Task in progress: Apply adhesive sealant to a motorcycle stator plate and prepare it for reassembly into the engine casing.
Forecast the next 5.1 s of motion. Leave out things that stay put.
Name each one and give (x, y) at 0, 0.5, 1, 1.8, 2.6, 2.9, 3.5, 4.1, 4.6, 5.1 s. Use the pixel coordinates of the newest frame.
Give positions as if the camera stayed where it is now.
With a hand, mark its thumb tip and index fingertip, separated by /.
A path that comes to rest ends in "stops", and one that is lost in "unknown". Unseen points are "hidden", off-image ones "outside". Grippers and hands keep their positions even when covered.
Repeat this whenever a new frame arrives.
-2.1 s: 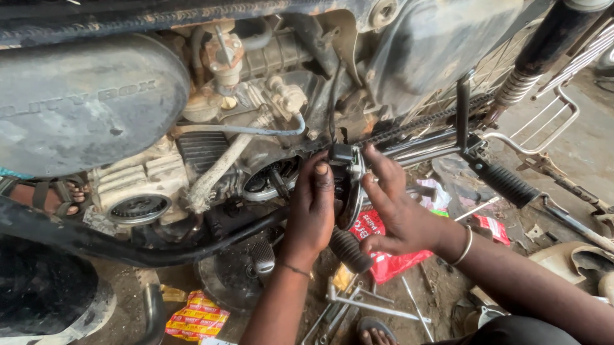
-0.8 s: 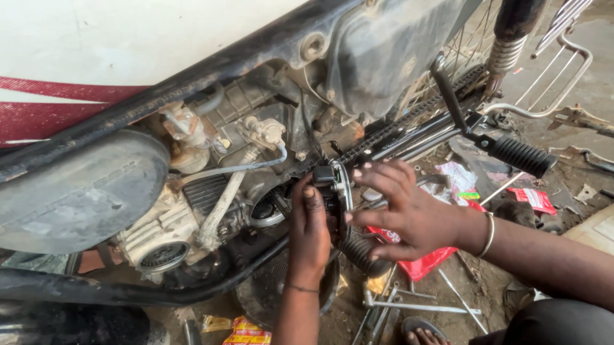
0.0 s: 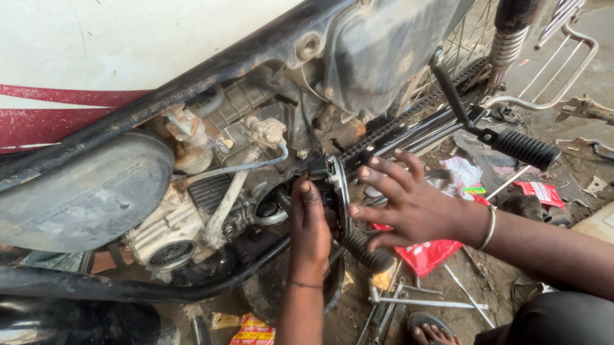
round metal stator plate with coils: (332, 198) (332, 199) (329, 197) (328, 201) (325, 210) (327, 213) (326, 213) (333, 220) (329, 215) (330, 211)
left hand: (302, 184)/(318, 170) (300, 187)/(309, 175) (299, 187)/(301, 177) (296, 188)/(312, 180) (296, 214)/(313, 182) (309, 240)/(312, 190) (308, 230)/(318, 190) (324, 226)/(320, 200) (317, 230)/(322, 189) (317, 230)/(320, 190)
right hand: (367, 250)/(351, 209) (373, 241)/(353, 195) (369, 259)/(341, 226) (376, 274)/(348, 239) (384, 227)/(357, 149) (365, 239)/(338, 152) (352, 233)/(330, 184) (344, 197)/(330, 169) (347, 199)/(329, 181) (369, 174)/(341, 170)

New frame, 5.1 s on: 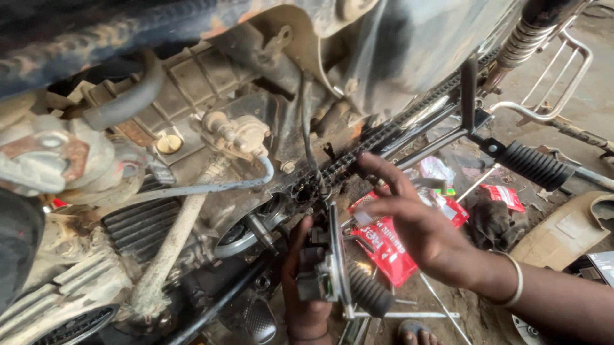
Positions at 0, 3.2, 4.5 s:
right hand: (432, 248)/(361, 216) (367, 228)/(336, 211) (395, 238)/(356, 230)

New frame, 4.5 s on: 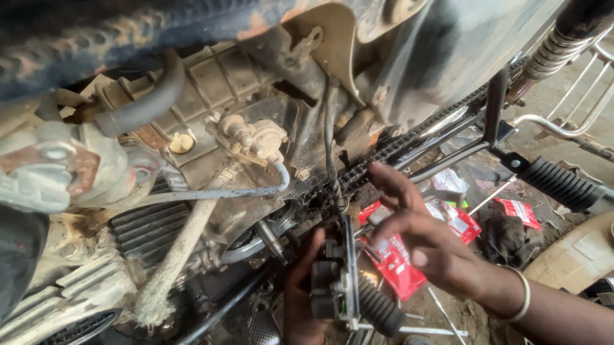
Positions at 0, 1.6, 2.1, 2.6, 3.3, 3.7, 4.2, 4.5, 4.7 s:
round metal stator plate with coils: (340, 273) hidden hidden hidden (292, 297) (287, 306) stops
right hand: (417, 259)/(374, 247) (509, 264)/(426, 211) (427, 306)/(415, 212) (486, 278)/(420, 231) outside/(387, 326) outside outside/(313, 307) outside outside/(355, 327)

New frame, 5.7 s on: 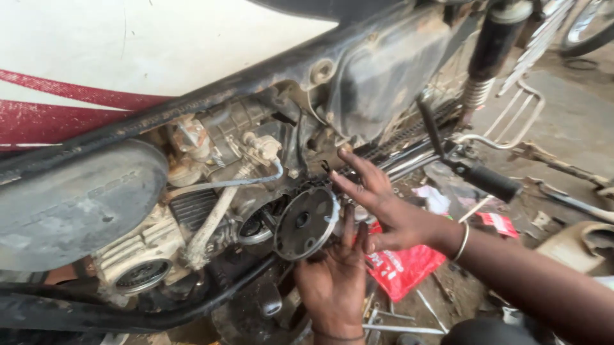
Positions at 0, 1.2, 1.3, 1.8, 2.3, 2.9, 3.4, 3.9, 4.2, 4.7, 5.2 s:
round metal stator plate with coils: (305, 223) (316, 213) (316, 214) (316, 213) (318, 216) (313, 215) (311, 216) (311, 216) (312, 214) (319, 207) (318, 210)
left hand: (294, 234)/(311, 205) (290, 237)/(318, 206) (292, 238)/(319, 206) (292, 234)/(317, 204) (294, 235)/(316, 208) (288, 233)/(316, 207) (289, 231)/(313, 206) (286, 232)/(308, 204) (292, 234)/(320, 202) (305, 231)/(338, 197) (301, 236)/(319, 204)
right hand: (371, 250)/(335, 175) (381, 300)/(347, 216) (372, 298)/(342, 218) (351, 258)/(323, 148) (392, 261)/(351, 203) (437, 270)/(364, 227) (377, 287)/(348, 216) (368, 248)/(339, 165) (365, 276)/(352, 189) (353, 314)/(334, 222) (409, 255)/(367, 205)

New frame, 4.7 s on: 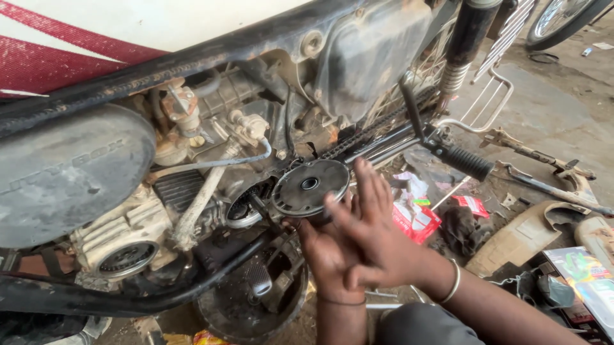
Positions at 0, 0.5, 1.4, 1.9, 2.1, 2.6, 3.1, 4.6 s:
round metal stator plate with coils: (311, 188) (310, 191) (316, 194) (311, 215) (312, 211) (315, 209) (315, 210) (326, 226)
left hand: (299, 211)/(329, 179) (295, 216)/(310, 187) (291, 214)/(306, 186) (294, 223)/(314, 195) (297, 217)/(319, 191) (301, 216)/(324, 191) (302, 217)/(323, 191) (306, 242)/(316, 219)
right hand: (348, 284)/(327, 199) (400, 222)/(359, 181) (457, 229)/(393, 222) (409, 198)/(362, 187) (400, 190)/(355, 187) (374, 208)/(339, 190) (429, 168)/(352, 143) (360, 161)/(351, 172)

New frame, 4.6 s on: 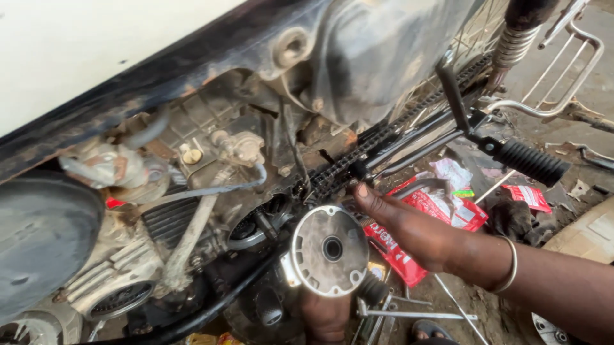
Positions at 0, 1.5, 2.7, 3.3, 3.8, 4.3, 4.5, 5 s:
round metal stator plate with coils: (328, 251) (343, 243) (342, 243) (340, 238) (336, 243) stops
left hand: (303, 273)/(318, 240) (331, 270)/(330, 232) (316, 258)/(312, 234) (320, 256)/(332, 250) (324, 261)/(327, 238) (315, 255)/(330, 246) (316, 254)/(330, 246) (319, 256)/(329, 237)
right hand: (364, 190)/(357, 191) (357, 197)/(344, 196) (354, 314)/(305, 218) (357, 292)/(323, 219) (348, 297)/(316, 230) (384, 313)/(338, 257) (369, 317)/(315, 219) (387, 308)/(348, 250)

